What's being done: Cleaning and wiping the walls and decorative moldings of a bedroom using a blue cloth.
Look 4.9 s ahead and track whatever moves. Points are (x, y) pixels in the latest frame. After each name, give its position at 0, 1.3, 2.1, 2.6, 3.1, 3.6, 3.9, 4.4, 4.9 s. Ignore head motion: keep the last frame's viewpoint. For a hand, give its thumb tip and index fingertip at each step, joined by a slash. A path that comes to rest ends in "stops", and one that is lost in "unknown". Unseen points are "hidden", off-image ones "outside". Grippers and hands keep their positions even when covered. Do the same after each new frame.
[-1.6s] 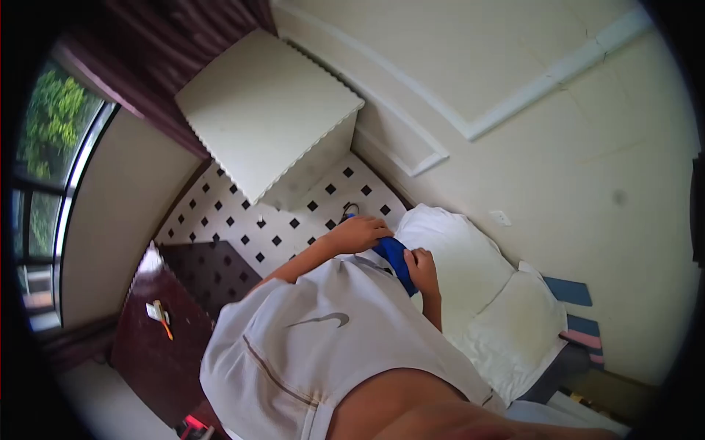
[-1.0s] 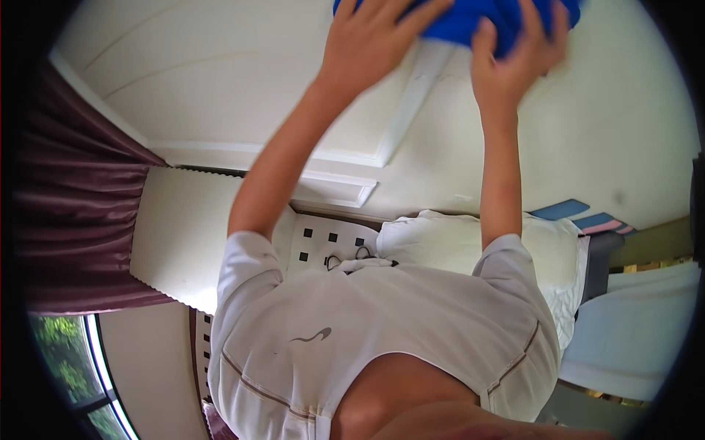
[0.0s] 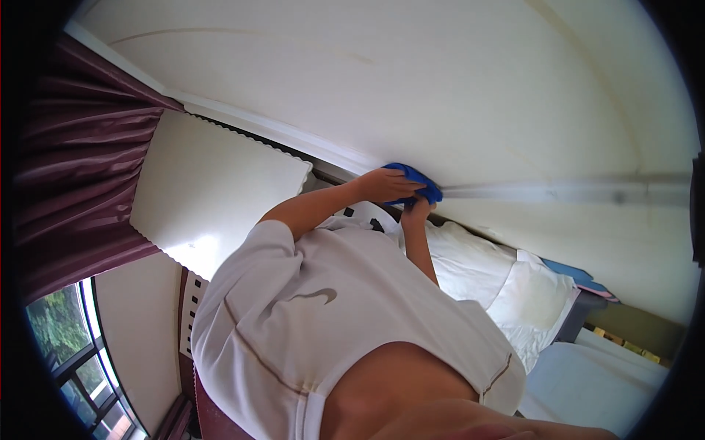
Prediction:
blue cloth: (416, 183) (325, 141) (175, 95) (101, 32) (142, 58) (166, 70) (160, 58) (176, 54) (172, 61)
left hand: (403, 189)/(416, 187) (296, 145)/(304, 143) (177, 101)/(168, 91) (110, 28)/(94, 27) (157, 73)/(152, 65) (183, 80)/(170, 71) (180, 63)/(147, 60) (175, 56)/(155, 40) (167, 63)/(151, 42)
right hand: (416, 191)/(426, 184) (346, 146)/(355, 146) (184, 79)/(179, 87) (90, 32)/(99, 27) (146, 69)/(140, 52) (167, 89)/(159, 66) (173, 72)/(160, 59) unknown

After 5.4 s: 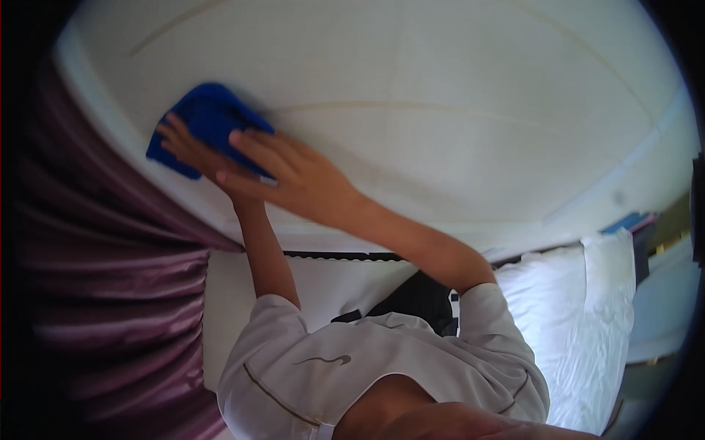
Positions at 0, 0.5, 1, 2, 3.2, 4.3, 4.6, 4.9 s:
blue cloth: (214, 123) (201, 115) (232, 50) (291, 28) (583, 142) (455, 129) (588, 154) (515, 148)
left hand: (234, 126)/(174, 114) (190, 137)/(152, 121) (207, 73)/(166, 54) (306, 18)/outside (563, 172)/(575, 143) (433, 166)/(411, 117) (578, 195)/(593, 168) (511, 179)/(519, 150)
right hand: (266, 177)/(229, 163) (266, 168)/(234, 145) (254, 147)/(263, 79) (315, 2)/outside (577, 150)/(599, 141) (451, 143)/(468, 118) (581, 168)/(600, 160) (501, 169)/(536, 166)

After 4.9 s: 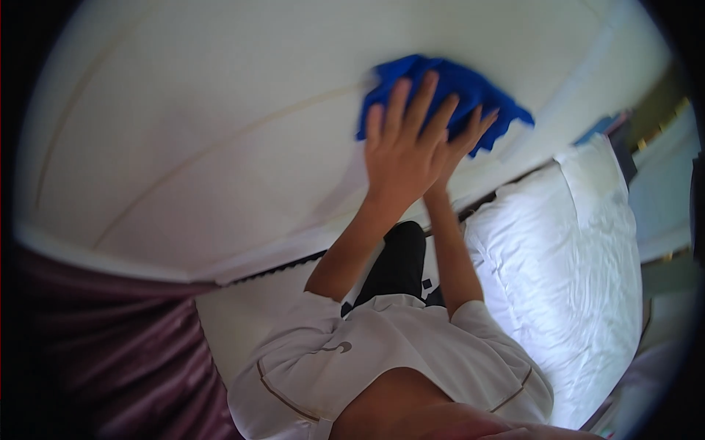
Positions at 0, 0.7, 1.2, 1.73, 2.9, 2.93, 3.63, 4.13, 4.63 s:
blue cloth: (443, 96) (194, 191) (518, 83) (463, 140) (266, 150) (282, 169) (126, 164) (184, 244) (204, 269)
left hand: (447, 135)/(447, 99) (173, 223)/(137, 229) (503, 123)/(510, 82) (439, 168)/(449, 140) (242, 185)/(206, 165) (251, 201)/(223, 186) (117, 209)/(83, 223) (186, 244)/(170, 242) (207, 269)/(204, 265)
right hand: (435, 124)/(478, 107) (207, 229)/(191, 214) (515, 87)/(554, 73) (458, 145)/(488, 131) (303, 147)/(314, 97) (314, 176)/(319, 139) (152, 213)/(127, 183) (212, 264)/(191, 251) (228, 284)/(211, 276)

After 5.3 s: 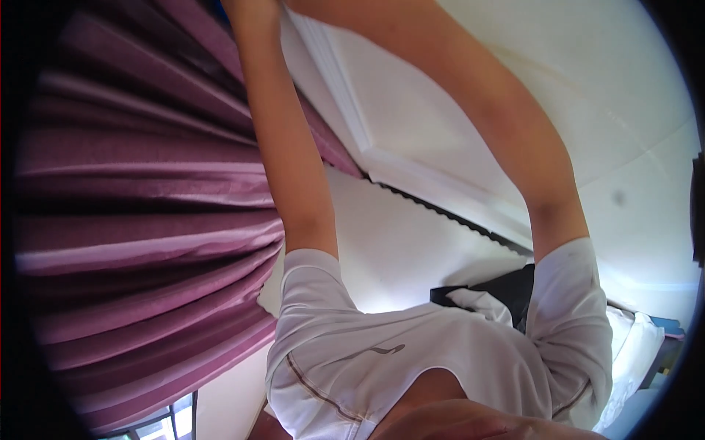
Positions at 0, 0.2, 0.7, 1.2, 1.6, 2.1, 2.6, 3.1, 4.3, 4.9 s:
blue cloth: (220, 10) (252, 45) (395, 155) (398, 176) (485, 222) (585, 266) (574, 266) (447, 209) (410, 191) (473, 223)
left hand: outside (301, 37)/(285, 30) (395, 158)/(392, 152) (408, 158)/(382, 143) (505, 215)/(493, 202) (566, 298)/(579, 271) (549, 275)/(567, 264) (441, 217)/(440, 195) (391, 177)/(382, 172) (454, 210)/(446, 205)
right hand: outside (318, 47)/(302, 16) (407, 191)/(401, 173) (415, 175)/(411, 171) (515, 208)/(511, 203) (595, 272)/(603, 269) (589, 268)/(596, 265) (471, 204)/(467, 198) (426, 203)/(426, 199) (475, 224)/(480, 219)

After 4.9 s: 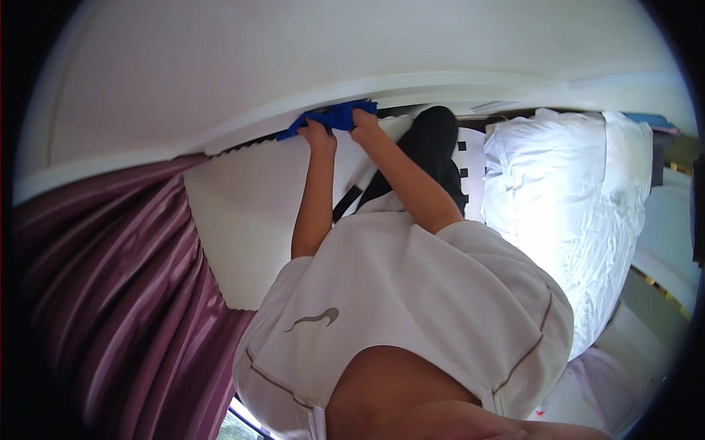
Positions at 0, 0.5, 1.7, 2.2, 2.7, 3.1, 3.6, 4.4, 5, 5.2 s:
blue cloth: (334, 117) (422, 100) (485, 86) (482, 86) (456, 97) (457, 91) (442, 108) (417, 99) (390, 112) (395, 114)
left hand: (301, 122)/(295, 121) (395, 98)/(400, 95) (488, 87)/(472, 86) (500, 90)/(484, 90) (478, 99)/(462, 97) (480, 96)/(465, 91) (449, 103)/(437, 106) (439, 93)/(422, 95) (407, 105)/(393, 111) (400, 105)/(392, 114)
right hand: (337, 116)/(343, 107) (430, 94)/(431, 91) (500, 78)/(494, 79) (496, 78)/(487, 79) (480, 91)/(471, 93) (486, 88)/(476, 91) (466, 100)/(458, 104) (453, 94)/(444, 96) (423, 99)/(417, 100) (424, 96)/(415, 101)

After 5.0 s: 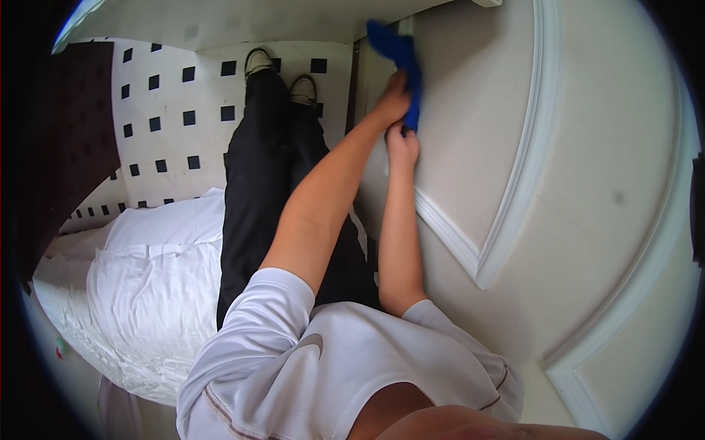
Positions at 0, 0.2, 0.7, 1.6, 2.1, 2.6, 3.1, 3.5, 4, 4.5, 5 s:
blue cloth: (404, 62) (401, 68) (353, 35) (396, 53) (394, 130) (391, 62) (386, 167) (389, 118) (355, 142) (365, 209) (427, 216)
left hand: (412, 88)/(405, 66) (411, 80)/(395, 67) (358, 27)/(347, 19) (387, 64)/(387, 58) (384, 133)/(389, 129) (385, 74)/(389, 66) (384, 169)/(387, 172) (386, 135)/(387, 136) (371, 172)/(364, 165) (384, 209)/(377, 196) (436, 254)/(450, 231)
right hand: (409, 118)/(411, 108) (422, 117)/(417, 102) (341, 49)/(345, 32) (394, 69)/(394, 47) (399, 155)/(392, 132) (393, 76)/(389, 51) (381, 180)/(381, 162) (389, 112)/(395, 102) (354, 135)/(350, 129) (367, 197)/(369, 186) (402, 228)/(413, 203)

